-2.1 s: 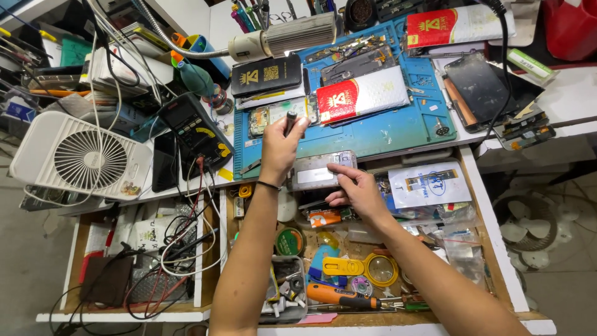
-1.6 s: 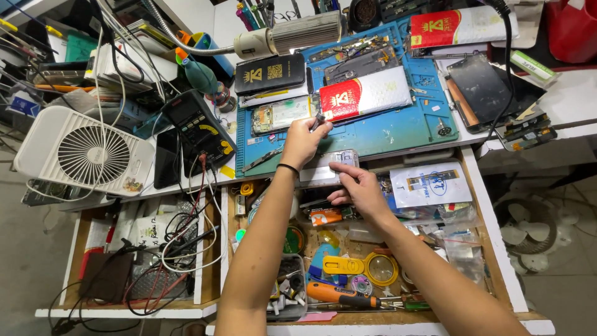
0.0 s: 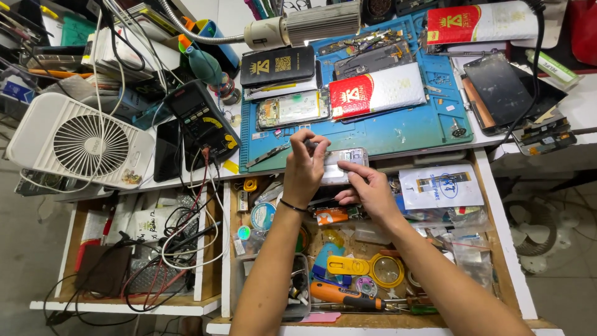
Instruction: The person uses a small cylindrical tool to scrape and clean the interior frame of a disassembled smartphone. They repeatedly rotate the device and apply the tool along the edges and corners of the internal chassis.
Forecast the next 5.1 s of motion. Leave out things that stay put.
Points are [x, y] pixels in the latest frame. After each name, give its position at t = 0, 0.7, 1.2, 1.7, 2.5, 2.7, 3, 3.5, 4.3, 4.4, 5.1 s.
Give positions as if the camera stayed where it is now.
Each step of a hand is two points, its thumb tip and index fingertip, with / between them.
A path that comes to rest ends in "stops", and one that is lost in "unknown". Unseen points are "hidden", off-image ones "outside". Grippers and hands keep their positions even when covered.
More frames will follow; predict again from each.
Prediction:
small dark precision screwdriver: [311, 147] [274, 167] [272, 169] [276, 167] [274, 158] [272, 161] [273, 164] [273, 167] [286, 166] [284, 166] [279, 167]
left hand: [326, 144]/[314, 139] [283, 160]/[269, 162] [283, 162]/[268, 165] [286, 162]/[272, 162] [285, 154]/[274, 150] [283, 157]/[273, 154] [285, 160]/[275, 159] [285, 160]/[275, 162] [295, 161]/[286, 168] [294, 162]/[285, 170] [289, 160]/[279, 165]

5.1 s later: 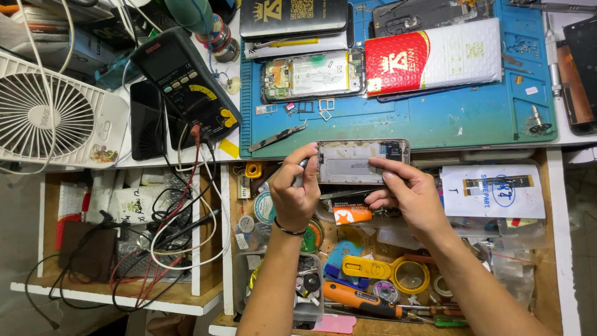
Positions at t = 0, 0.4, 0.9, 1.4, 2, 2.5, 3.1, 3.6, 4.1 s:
small dark precision screwdriver: [302, 167] [302, 156] [334, 128] [323, 122] [312, 119] [323, 123] [322, 124] [321, 127] [307, 122]
left hand: [316, 158]/[303, 167] [316, 149]/[302, 148] [332, 138]/[344, 122] [326, 136]/[334, 112] [338, 123]/[318, 109] [333, 131]/[334, 117] [336, 123]/[328, 112] [326, 137]/[329, 118] [331, 122]/[308, 110]

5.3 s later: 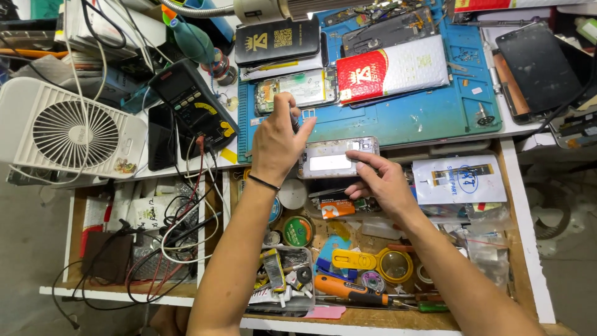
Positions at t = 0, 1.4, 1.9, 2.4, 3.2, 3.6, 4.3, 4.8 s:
silver smartphone chassis with back removed: [339, 158] [338, 159] [339, 161] [340, 160] [342, 160] [343, 161] [345, 161] [353, 160]
small dark precision screwdriver: [295, 122] [288, 124] [281, 128] [297, 142] [314, 149] [318, 149] [308, 150] [350, 116]
left hand: [313, 120]/[294, 107] [306, 123]/[289, 115] [296, 132]/[281, 120] [301, 149]/[297, 140] [296, 147]/[299, 151] [301, 146]/[303, 150] [296, 152]/[301, 149] [349, 122]/[348, 119]

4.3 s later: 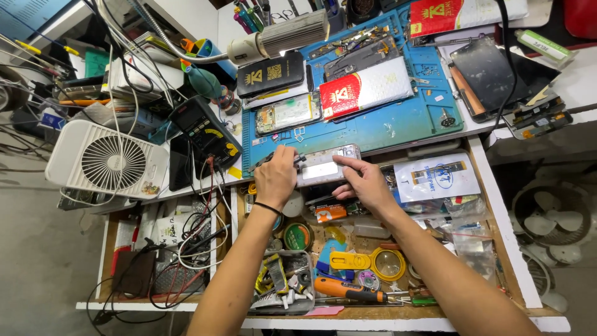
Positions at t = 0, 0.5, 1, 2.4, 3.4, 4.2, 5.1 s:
small dark precision screwdriver: [299, 160] [333, 129] [302, 122] [306, 133] [269, 172] [276, 180] [271, 189]
left hand: [289, 162]/[293, 159] [332, 133]/[332, 131] [315, 124]/[313, 123] [310, 139]/[311, 124] [275, 166]/[278, 173] [287, 168]/[283, 183] [282, 175]/[276, 193]

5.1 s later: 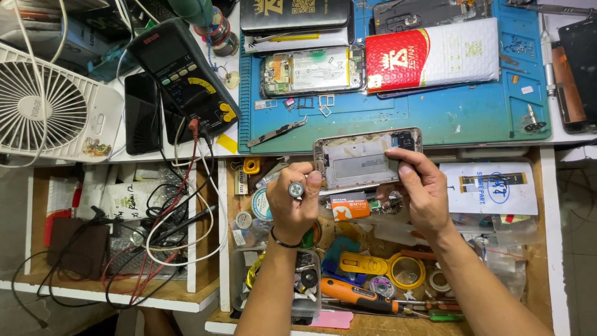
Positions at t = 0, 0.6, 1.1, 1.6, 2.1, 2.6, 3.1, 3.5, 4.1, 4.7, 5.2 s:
silver smartphone chassis with back removed: [368, 161] [368, 161] [368, 160] [368, 161] [368, 160] [366, 154] [367, 155] [377, 193] [376, 207] [355, 181] [359, 182]
small dark precision screwdriver: [297, 189] [296, 191] [296, 188] [297, 188] [297, 185] [292, 175] [293, 174] [279, 171] [329, 179] [276, 154] [330, 117]
left hand: [314, 171]/[302, 194] [311, 174]/[303, 194] [310, 172]/[305, 192] [309, 171]/[304, 193] [309, 168]/[304, 191] [304, 160]/[302, 182] [305, 159]/[301, 181] [298, 158]/[299, 181] [353, 176]/[350, 197] [291, 155]/[296, 148] [344, 116]/[335, 101]
right hand: [404, 166]/[391, 151] [402, 164]/[435, 119] [402, 165]/[441, 119] [406, 166]/[445, 121] [407, 169]/[443, 121] [403, 200]/[447, 121] [406, 185]/[450, 119] [409, 178]/[442, 121] [389, 182]/[399, 130] [376, 190]/[357, 158] [376, 192]/[355, 157]

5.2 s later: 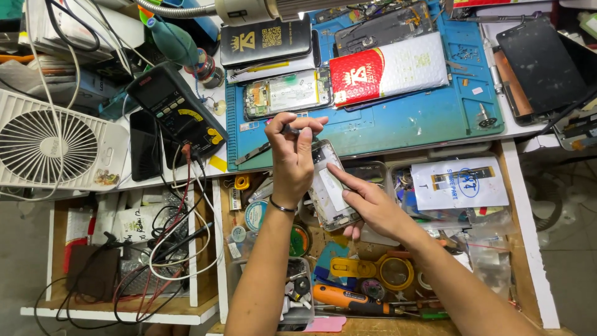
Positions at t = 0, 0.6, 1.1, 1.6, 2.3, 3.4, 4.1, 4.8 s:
small dark precision screwdriver: [293, 131] [298, 141] [300, 141] [307, 131] [323, 133] [301, 142] [305, 153] [317, 131]
left hand: [306, 129]/[296, 117] [313, 134]/[303, 131] [312, 135]/[304, 133] [323, 128]/[313, 125] [332, 139]/[334, 125] [319, 138]/[302, 136] [324, 143]/[305, 145] [326, 138]/[327, 127]

